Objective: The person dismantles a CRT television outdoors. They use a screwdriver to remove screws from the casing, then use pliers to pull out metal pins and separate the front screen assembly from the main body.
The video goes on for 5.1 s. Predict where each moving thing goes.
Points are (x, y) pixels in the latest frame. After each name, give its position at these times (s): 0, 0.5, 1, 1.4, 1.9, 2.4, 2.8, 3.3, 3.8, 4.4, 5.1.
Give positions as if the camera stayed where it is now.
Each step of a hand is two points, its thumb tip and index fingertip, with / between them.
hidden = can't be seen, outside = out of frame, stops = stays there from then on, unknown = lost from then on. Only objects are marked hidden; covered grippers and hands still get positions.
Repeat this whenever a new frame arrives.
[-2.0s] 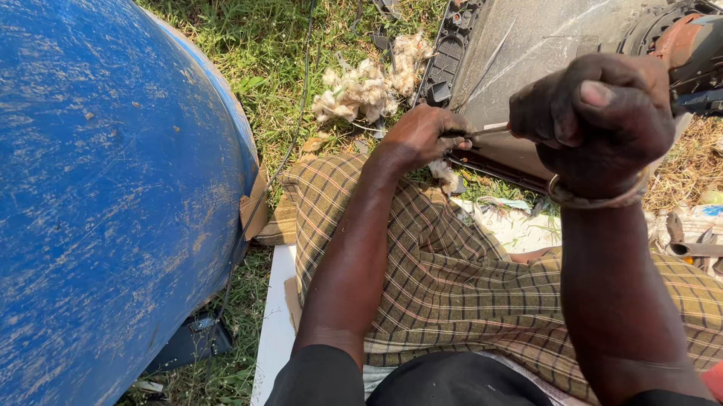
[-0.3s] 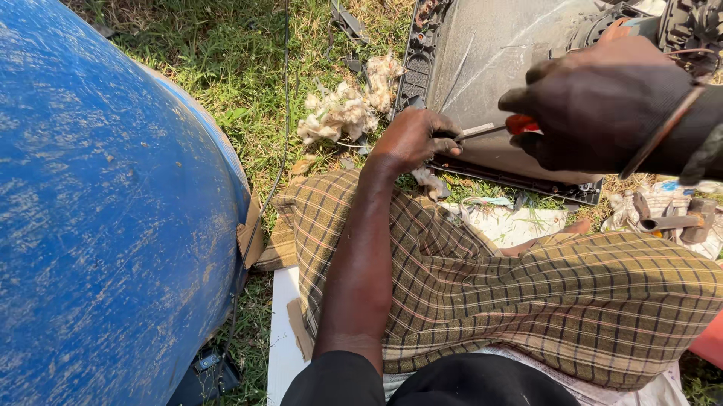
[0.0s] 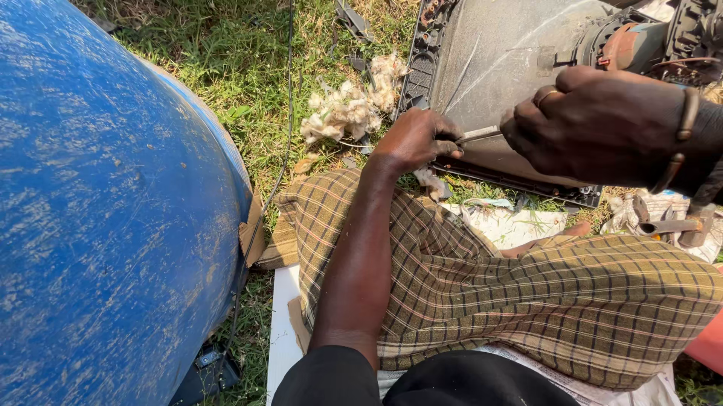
long screwdriver with red-orange handle: (490, 132) (525, 136) (502, 137) (507, 133) (537, 127) (532, 139) (549, 140) (543, 137) (594, 135) (552, 122) (640, 310)
left hand: (465, 156)/(467, 146) (461, 156)/(465, 145) (459, 156)/(459, 146) (455, 156)/(454, 145) (451, 156)/(450, 144) (450, 153)/(450, 143) (448, 152)/(448, 140) (449, 147)/(452, 136) (459, 149)/(442, 139) (431, 153)/(426, 130) (563, 213)/(563, 183)
right hand: (546, 145)/(537, 114) (553, 165)/(553, 125) (564, 144)/(548, 123) (543, 133)/(533, 101) (556, 141)/(554, 90) (543, 140)/(525, 98) (555, 132)/(554, 111) (544, 130)/(533, 96) (529, 115)/(558, 74) (487, 120)/(507, 98) (564, 230)/(538, 217)

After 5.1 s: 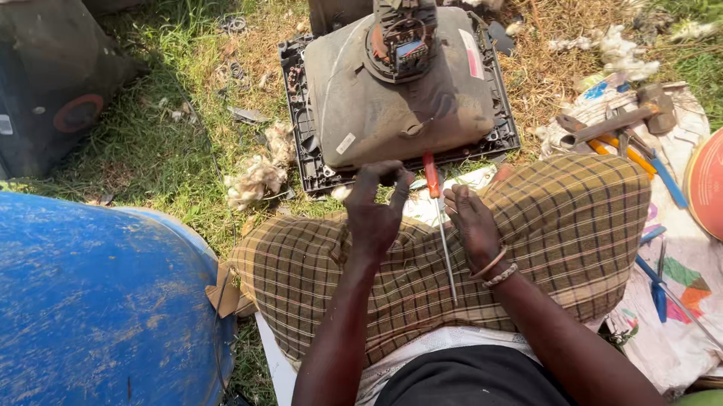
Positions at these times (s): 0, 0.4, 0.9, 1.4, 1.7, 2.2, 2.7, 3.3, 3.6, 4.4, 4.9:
long screwdriver with red-orange handle: (441, 220) (441, 220) (441, 220) (469, 254) (432, 76) (408, 68) (409, 72) (426, 14) outside (432, 19) (426, 13)
left hand: (408, 184)/(392, 164) (344, 259)/(326, 239) (376, 264)/(361, 268) (426, 269)/(415, 275) (240, 345)/(197, 343) (202, 355)/(166, 354) (208, 354)/(171, 351) (207, 361)/(172, 360) (204, 363)/(169, 360) (191, 364)/(166, 359) (198, 358)/(171, 354)

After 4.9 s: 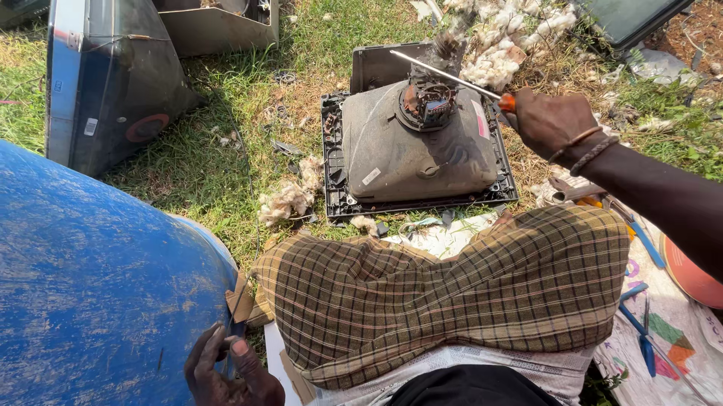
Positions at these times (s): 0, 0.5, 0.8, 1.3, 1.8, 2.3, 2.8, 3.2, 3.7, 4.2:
long screwdriver with red-orange handle: (465, 83) (479, 91) (460, 111) (451, 123) (567, 87) (576, 110) (474, 156) (458, 193) (499, 175) (522, 188)
deflection yoke with copper coils: (429, 98) (429, 98) (429, 98) (429, 98) (429, 98) (462, 75) (462, 68) (458, 79) (466, 81) (401, 47)
left hand: (239, 343)/(215, 337) (260, 330)/(238, 319) (262, 330)/(240, 320) (275, 319)/(258, 309) (404, 196)/(375, 179) (458, 102)/(419, 75) (458, 102)/(403, 78) (459, 114)/(403, 77) (456, 119)/(413, 79) (357, 65)/(353, 58)
right hand: (501, 125)/(529, 121) (512, 135)/(534, 135) (503, 141)/(527, 134) (497, 151)/(521, 141) (551, 113)/(560, 124) (539, 149)/(531, 164) (477, 190)/(470, 198) (457, 242)/(462, 239) (487, 207)/(479, 216) (501, 205)/(488, 208)

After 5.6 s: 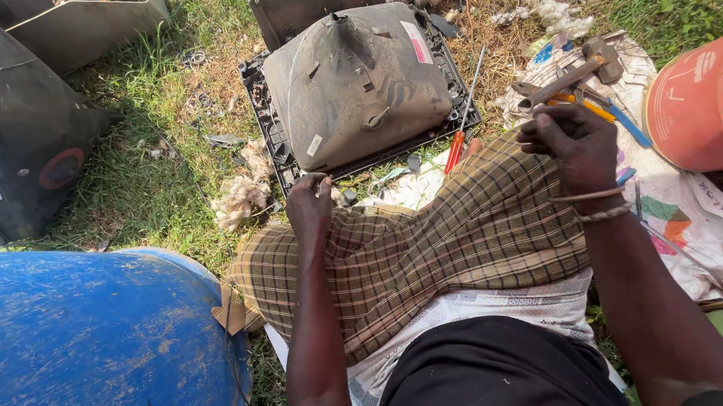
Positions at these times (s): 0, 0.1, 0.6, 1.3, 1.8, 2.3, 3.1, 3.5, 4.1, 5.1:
grey CRT picture tube: (356, 85) (356, 85) (356, 85) (356, 85) (356, 85) (356, 85) (356, 85) (356, 85) (356, 85) outside
plastic TV front frame with ribbed base: (268, 124) (268, 124) (268, 124) (268, 124) (268, 124) (268, 124) (268, 124) (268, 124) (278, 123) (335, 39)
left hand: (332, 181)/(324, 178) (324, 186)/(316, 182) (345, 188)/(326, 174) (347, 185)/(338, 170) (344, 171)/(337, 165) (339, 173)/(332, 168) (341, 163)/(334, 161) (347, 186)/(348, 159) (347, 181)/(343, 173) (292, 44)/(274, 49)
right hand: (550, 120)/(548, 117) (474, 121)/(485, 124) (467, 112)/(480, 94) (450, 16)/outside outside outside outside unknown

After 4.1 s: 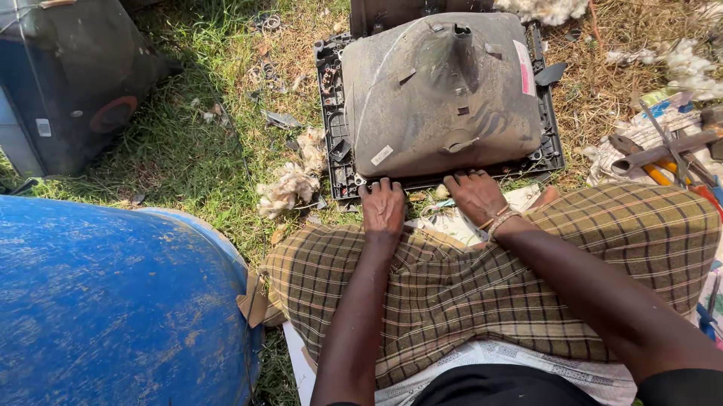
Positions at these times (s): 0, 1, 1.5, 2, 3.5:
grey CRT picture tube: (441, 92) (444, 17) (323, 39) stops
plastic TV front frame with ribbed base: (336, 122) (437, 63) (398, 62) (379, 45) (337, 123)
left hand: (393, 200)/(391, 191) (427, 78)/(398, 75) (384, 103)/(359, 78) (319, 65)/(287, 30) outside
right hand: (459, 191)/(451, 179) (499, 59)/(493, 17) (453, 34)/(449, 7) outside (452, 22)/(451, 52)

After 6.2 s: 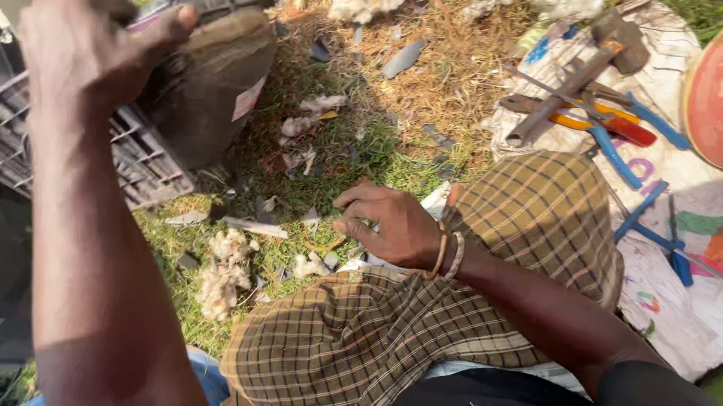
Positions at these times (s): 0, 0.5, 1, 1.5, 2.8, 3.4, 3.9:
long screwdriver with red-orange handle: (587, 109) (587, 109) (625, 133) (317, 78) (315, 47) (306, 43) (306, 43)
plastic TV front frame with ribbed base: (130, 152) (174, 121) (121, 37) (134, 38) outside outside outside
left hand: (199, 25)/(136, 9) (220, 3)/(179, 1) outside outside outside outside outside
right hand: (350, 215)/(353, 214) (629, 158)/(657, 135) (661, 101)/(658, 87) (343, 124)/(333, 120) (341, 107)/(329, 114) (332, 99)/(320, 115) (331, 98)/(317, 107)

